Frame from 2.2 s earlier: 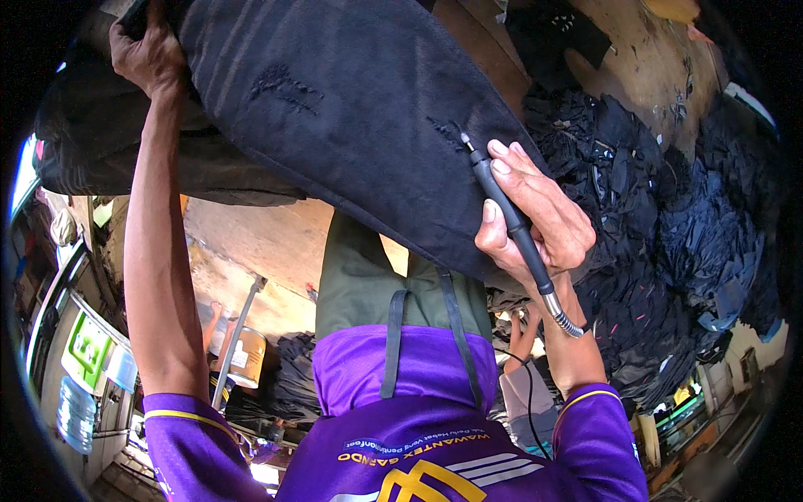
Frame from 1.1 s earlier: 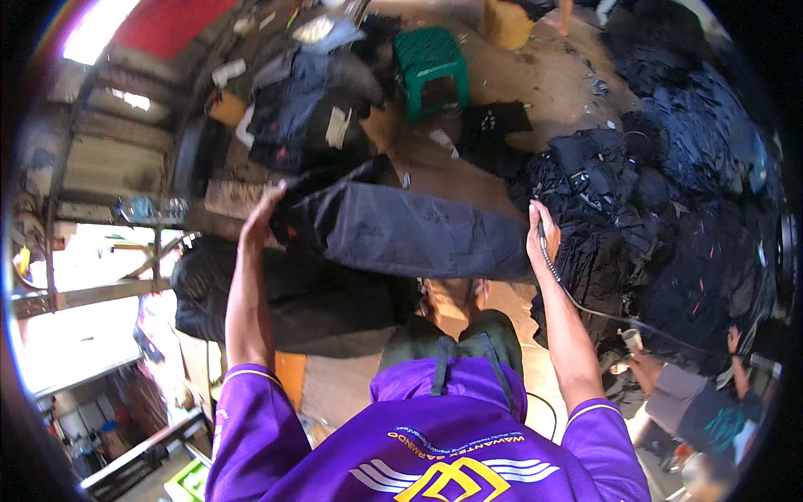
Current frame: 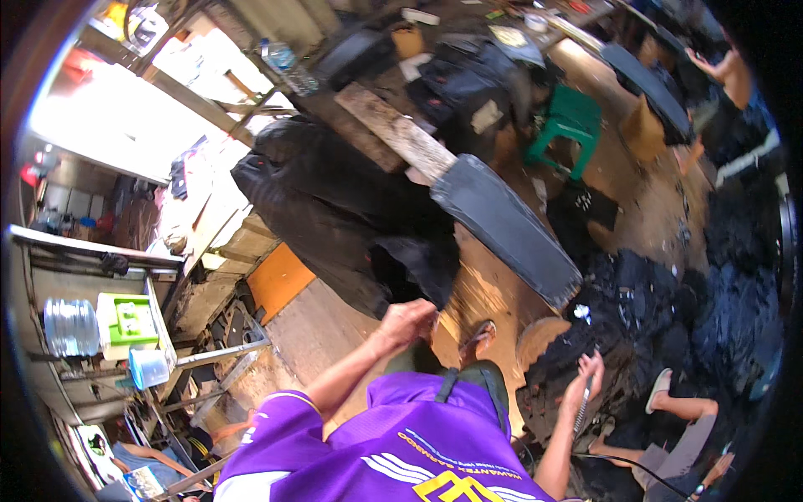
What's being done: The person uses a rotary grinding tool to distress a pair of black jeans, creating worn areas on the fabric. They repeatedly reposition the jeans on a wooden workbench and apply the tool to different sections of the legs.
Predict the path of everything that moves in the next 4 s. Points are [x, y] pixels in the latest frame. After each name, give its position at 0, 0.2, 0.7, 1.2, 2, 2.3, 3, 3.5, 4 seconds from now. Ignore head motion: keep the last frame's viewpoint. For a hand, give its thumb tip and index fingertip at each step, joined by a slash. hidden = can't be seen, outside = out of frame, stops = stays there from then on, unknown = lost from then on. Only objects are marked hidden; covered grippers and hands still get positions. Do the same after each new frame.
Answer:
rotary grinding tool: [588, 380] [620, 371] [572, 380] [548, 437] [618, 399] [598, 375] [584, 268] [559, 245] [563, 244]
black jeans: [414, 270] [407, 272] [325, 198] stops
black jeans: hidden hidden hidden [583, 379] [625, 368] [620, 365] [599, 334] [518, 228] [506, 225]
left hand: [437, 316]/[430, 313] [413, 290]/[399, 292] [222, 117]/[213, 111] [449, 330]/[461, 314] [564, 406]/[571, 396] [565, 386]/[570, 372] [519, 316]/[525, 305] [448, 181]/[434, 146] [484, 186]/[474, 193]
right hand: [596, 361]/[595, 351] [629, 358]/[630, 348] [578, 357]/[582, 346] [565, 418]/[565, 414] [618, 377]/[627, 382] [597, 356]/[610, 359] [578, 266]/[593, 251] [540, 228]/[564, 226] [543, 228]/[568, 229]

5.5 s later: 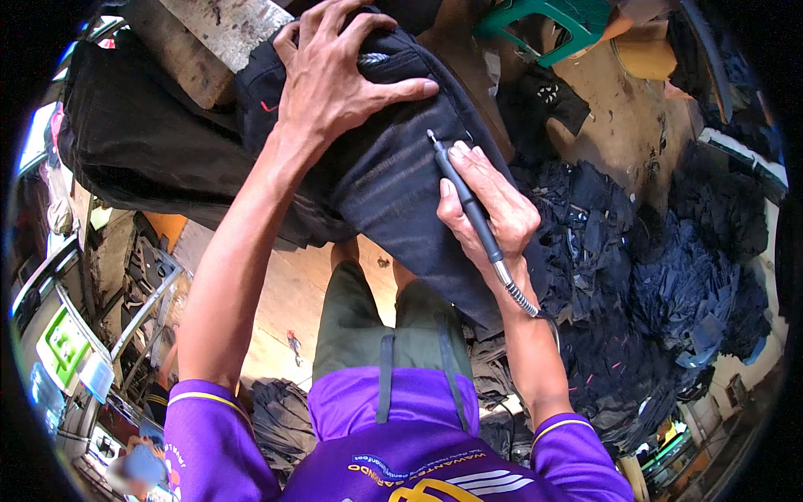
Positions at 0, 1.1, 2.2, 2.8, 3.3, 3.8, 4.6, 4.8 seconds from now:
rotary grinding tool: [468, 203] [482, 227] [479, 238] [507, 296] [478, 284] [452, 294] [465, 290] [465, 289]
black jeans: [408, 176] [414, 180] [413, 184] [419, 189] [405, 172] stops
left hand: [420, 81]/[389, 24] [426, 88]/[386, 28] [428, 90]/[392, 30] [409, 79]/[369, 44] [359, 18]/[330, 11] stops
right hand: [451, 183]/[456, 157] [466, 208]/[472, 181] [461, 219]/[469, 191] [497, 280]/[504, 257] [467, 266]/[473, 243] [443, 279]/[442, 263] [447, 273]/[451, 254] [450, 273]/[453, 254]

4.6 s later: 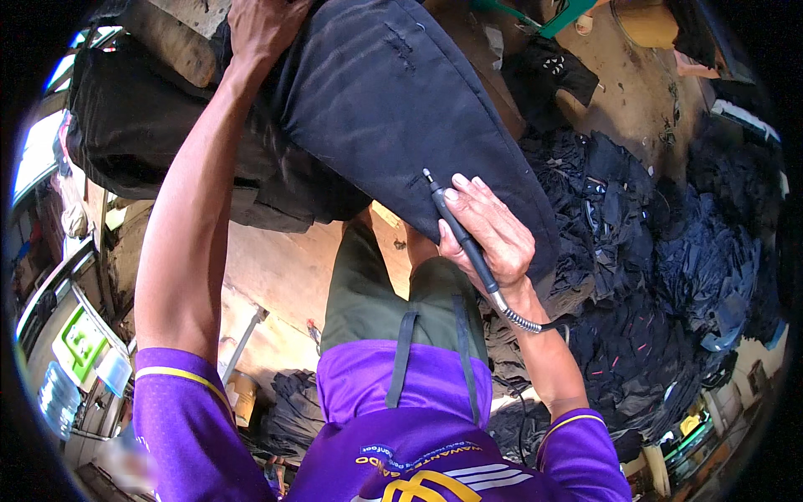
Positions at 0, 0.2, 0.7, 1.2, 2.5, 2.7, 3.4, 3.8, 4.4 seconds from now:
rotary grinding tool: [464, 238] [464, 237] [464, 238] [459, 242] [466, 246] [460, 254] [463, 257] [464, 257] [477, 267]
right hand: [443, 222]/[445, 197] [446, 221]/[447, 197] [449, 218]/[450, 195] [446, 221]/[449, 197] [448, 226]/[453, 206] [445, 236]/[444, 215] [446, 238]/[449, 215] [447, 238]/[451, 217] [462, 244]/[465, 221]

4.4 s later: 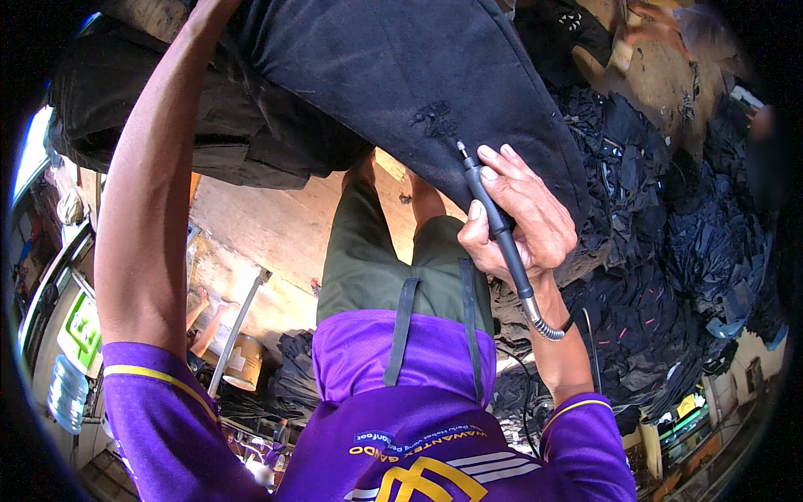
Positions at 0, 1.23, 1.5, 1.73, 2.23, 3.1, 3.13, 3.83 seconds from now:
rotary grinding tool: [497, 226] [481, 198] [483, 202] [481, 206] [482, 213] [493, 236] [493, 236] [640, 251]
right hand: [478, 197]/[483, 167] [466, 163]/[474, 136] [461, 173]/[468, 148] [456, 182]/[462, 158] [461, 185]/[468, 158] [475, 208]/[480, 184] [476, 208]/[481, 183] [646, 224]/[638, 203]

